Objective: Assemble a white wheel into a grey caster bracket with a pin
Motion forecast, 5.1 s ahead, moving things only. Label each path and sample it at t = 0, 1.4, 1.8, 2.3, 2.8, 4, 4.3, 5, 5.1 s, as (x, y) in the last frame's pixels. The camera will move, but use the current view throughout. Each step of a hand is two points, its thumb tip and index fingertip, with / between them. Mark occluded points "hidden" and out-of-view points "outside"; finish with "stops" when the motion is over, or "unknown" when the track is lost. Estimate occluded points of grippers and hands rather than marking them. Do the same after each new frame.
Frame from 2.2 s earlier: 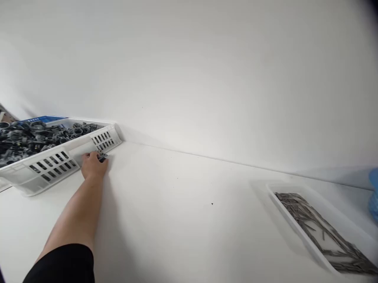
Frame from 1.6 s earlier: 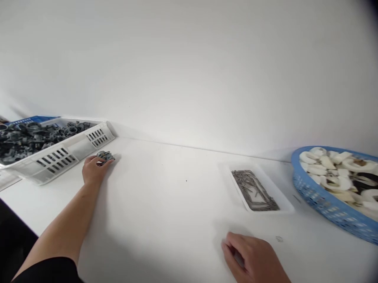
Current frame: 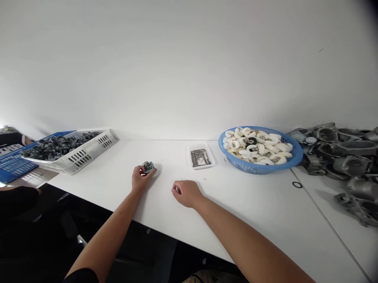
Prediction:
grey metal caster bracket: (147, 168) (189, 185) (213, 186) (219, 187) (220, 187) (210, 187) stops
left hand: (154, 170)/(144, 172) (193, 193)/(180, 190) (220, 190)/(208, 189) (223, 191)/(211, 190) (216, 190)/(214, 179) (215, 186)/(212, 178) (215, 188)/(212, 180) stops
right hand: (174, 191)/(175, 193) (198, 203)/(202, 183) (215, 204)/(219, 181) (218, 201)/(218, 181) (229, 194)/(219, 181) (217, 201)/(217, 185) (223, 196)/(221, 190) (262, 149)/(259, 140) (266, 145)/(262, 138)

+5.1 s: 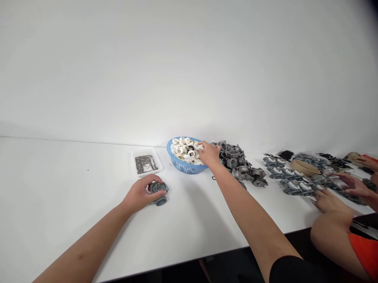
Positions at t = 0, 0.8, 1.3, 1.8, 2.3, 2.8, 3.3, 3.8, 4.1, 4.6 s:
white plastic wheel: hidden (169, 180) (166, 183) (163, 179) (162, 182) (160, 183) stops
left hand: (165, 190)/(161, 184) (165, 189)/(163, 179) (163, 188)/(167, 181) (157, 181)/(158, 181) (158, 184)/(159, 184) (160, 186)/(161, 177) (161, 195)/(161, 179) stops
right hand: (200, 149)/(198, 145) (169, 176)/(172, 174) (168, 181)/(173, 170) (167, 183)/(171, 171) (162, 189)/(160, 181) (166, 185)/(161, 180) (166, 189)/(162, 184) (163, 193)/(162, 181) stops

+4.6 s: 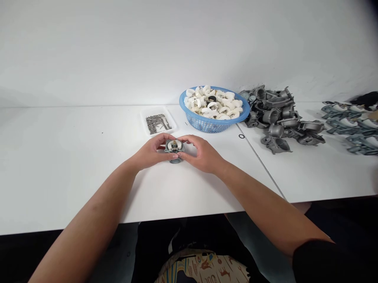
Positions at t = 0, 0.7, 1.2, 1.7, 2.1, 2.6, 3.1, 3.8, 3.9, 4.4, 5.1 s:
grey metal caster bracket: (174, 152) (175, 151) (174, 152) (174, 152) (174, 152) (174, 152) (174, 152) (174, 152) (173, 151) (175, 146) (184, 133)
white plastic wheel: (174, 145) (175, 145) (174, 145) (174, 145) (174, 145) (174, 145) (174, 145) (174, 145) (174, 145) (175, 141) (184, 127)
left hand: (178, 155)/(177, 143) (177, 154)/(176, 141) (163, 142)/(159, 131) (153, 139)/(154, 140) (150, 142)/(151, 141) (150, 141)/(151, 141) (154, 142)/(151, 144) (162, 146)/(155, 149) (162, 145)/(157, 149) (159, 142)/(154, 141) (165, 141)/(162, 140)
right hand: (179, 153)/(176, 141) (179, 153)/(177, 142) (176, 156)/(182, 130) (180, 145)/(178, 137) (193, 138)/(176, 139) (185, 142)/(173, 143) (191, 137)/(177, 137) (174, 166)/(176, 137) (175, 164)/(177, 137) (174, 158)/(180, 137) (182, 139)/(189, 127)

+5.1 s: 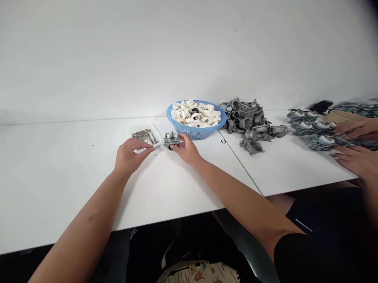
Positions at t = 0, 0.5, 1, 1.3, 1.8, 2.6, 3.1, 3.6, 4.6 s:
thin metal pin: (155, 147) (163, 151) (166, 153) (166, 153) (181, 140) (179, 143) stops
left hand: (154, 149)/(152, 148) (163, 153)/(161, 152) (167, 156)/(164, 156) (167, 157)/(165, 153) (177, 148)/(170, 127) (172, 147)/(170, 132) (172, 146)/(169, 133) (172, 146)/(170, 137) (172, 147)/(170, 139)
right hand: (170, 146)/(176, 135) (168, 154)/(183, 130) (167, 153)/(167, 155) (168, 151)/(169, 156) (181, 139)/(181, 142) (178, 143)/(180, 145) stops

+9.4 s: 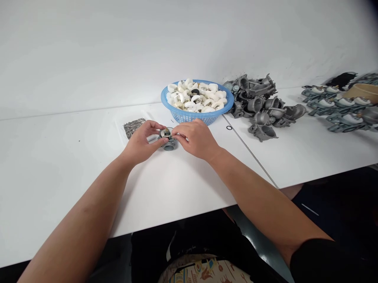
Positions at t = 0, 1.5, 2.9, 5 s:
grey metal caster bracket: (167, 139) (170, 138) (171, 141) (320, 131)
white plastic wheel: (165, 134) (168, 132) (169, 137) (322, 127)
left hand: (168, 139)/(162, 131) (169, 139)/(161, 130) (174, 143)/(166, 132) (182, 146)/(180, 142)
right hand: (177, 133)/(175, 139) (178, 135)/(175, 137) (166, 157)/(172, 130) (311, 128)/(329, 128)

